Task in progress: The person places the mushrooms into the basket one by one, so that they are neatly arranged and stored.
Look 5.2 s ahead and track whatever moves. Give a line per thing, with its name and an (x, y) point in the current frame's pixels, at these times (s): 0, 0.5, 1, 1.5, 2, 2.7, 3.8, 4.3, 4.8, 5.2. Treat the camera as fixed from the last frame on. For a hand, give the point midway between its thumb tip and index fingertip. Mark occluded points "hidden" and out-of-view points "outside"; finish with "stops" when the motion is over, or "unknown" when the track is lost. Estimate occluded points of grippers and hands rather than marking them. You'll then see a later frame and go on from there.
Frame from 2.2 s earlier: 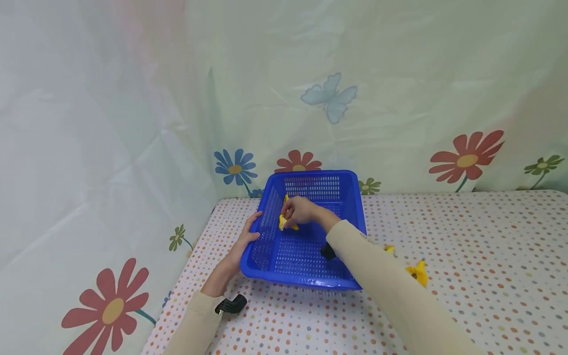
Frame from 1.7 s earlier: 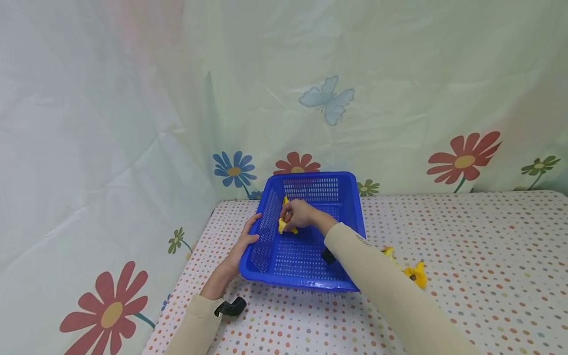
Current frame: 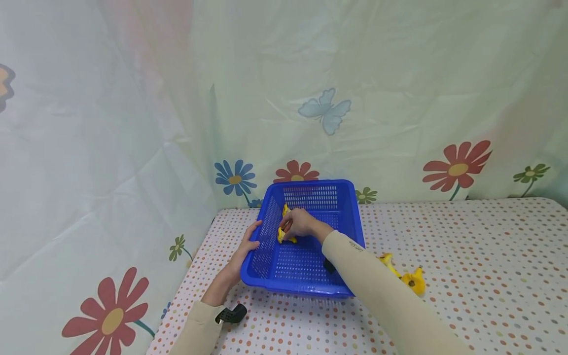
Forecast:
yellow toy mushroom: (414, 282) (414, 282) (414, 282) (414, 282) (414, 282) (414, 282) (414, 282) (407, 265) (404, 254) (413, 242)
right hand: (294, 233) (296, 234) (296, 234) (294, 219) (293, 184) (357, 179) (430, 264) (421, 267) (420, 251) (422, 241)

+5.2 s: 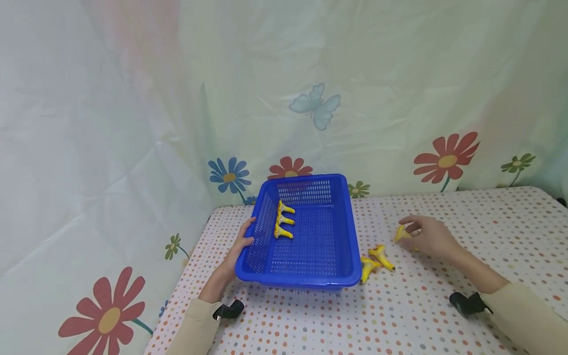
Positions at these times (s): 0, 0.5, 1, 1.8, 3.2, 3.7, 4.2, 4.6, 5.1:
yellow toy mushroom: (403, 234) (396, 223) (372, 195) (314, 184) (305, 204) (306, 206) stops
right hand: (413, 233) (404, 220) (382, 191) (323, 183) (315, 202) (314, 204) (310, 203) (311, 205) (314, 207)

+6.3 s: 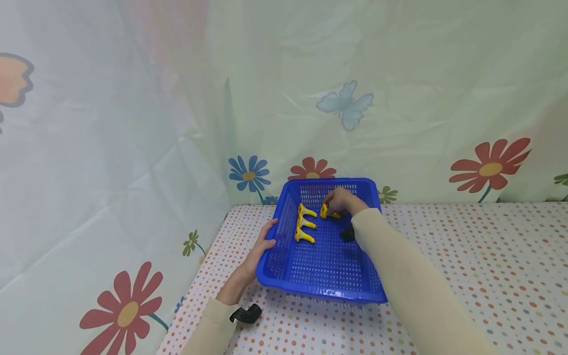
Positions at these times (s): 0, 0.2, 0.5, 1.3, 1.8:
right hand: (338, 209) (339, 208) (339, 208) (334, 196) (339, 181)

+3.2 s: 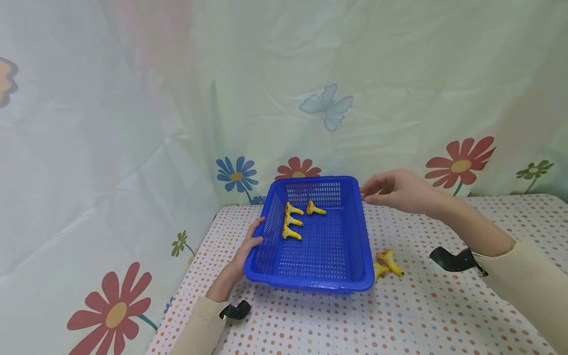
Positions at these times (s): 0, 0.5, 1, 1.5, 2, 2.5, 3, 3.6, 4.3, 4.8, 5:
yellow toy mushroom: (390, 260) (390, 260) (390, 260) (390, 260) (387, 262) (386, 262) (388, 246) (376, 214) (321, 190) (304, 197) (300, 199)
right hand: (375, 198) (397, 230) (406, 246) (404, 252) (396, 257) (395, 256) (400, 238) (387, 208) (333, 186) (315, 194) (311, 197)

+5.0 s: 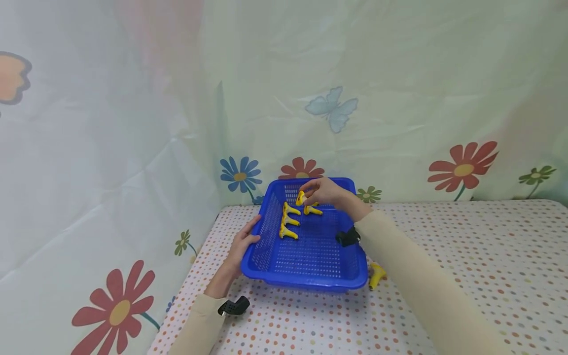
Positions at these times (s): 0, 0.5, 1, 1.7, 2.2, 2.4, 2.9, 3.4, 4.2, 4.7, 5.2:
yellow toy mushroom: (304, 199) (305, 204) (308, 212) (308, 214) (306, 222) (308, 221) stops
right hand: (315, 198) (316, 203) (320, 212) (319, 213) (317, 220) (319, 219) (322, 219) (322, 219) (323, 216) (319, 199) (320, 196)

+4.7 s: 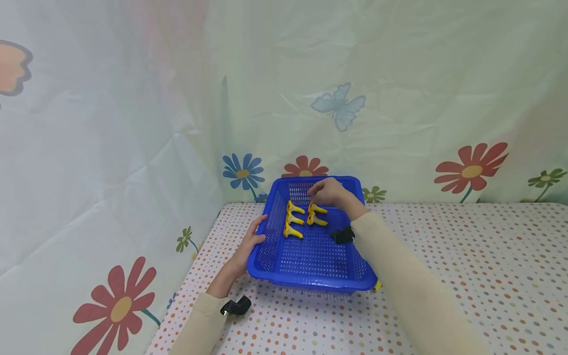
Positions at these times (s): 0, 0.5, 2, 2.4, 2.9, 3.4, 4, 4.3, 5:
right hand: (323, 199) (323, 196) (323, 217) (324, 216) (324, 215) (321, 200) (334, 194) (359, 198) (399, 233)

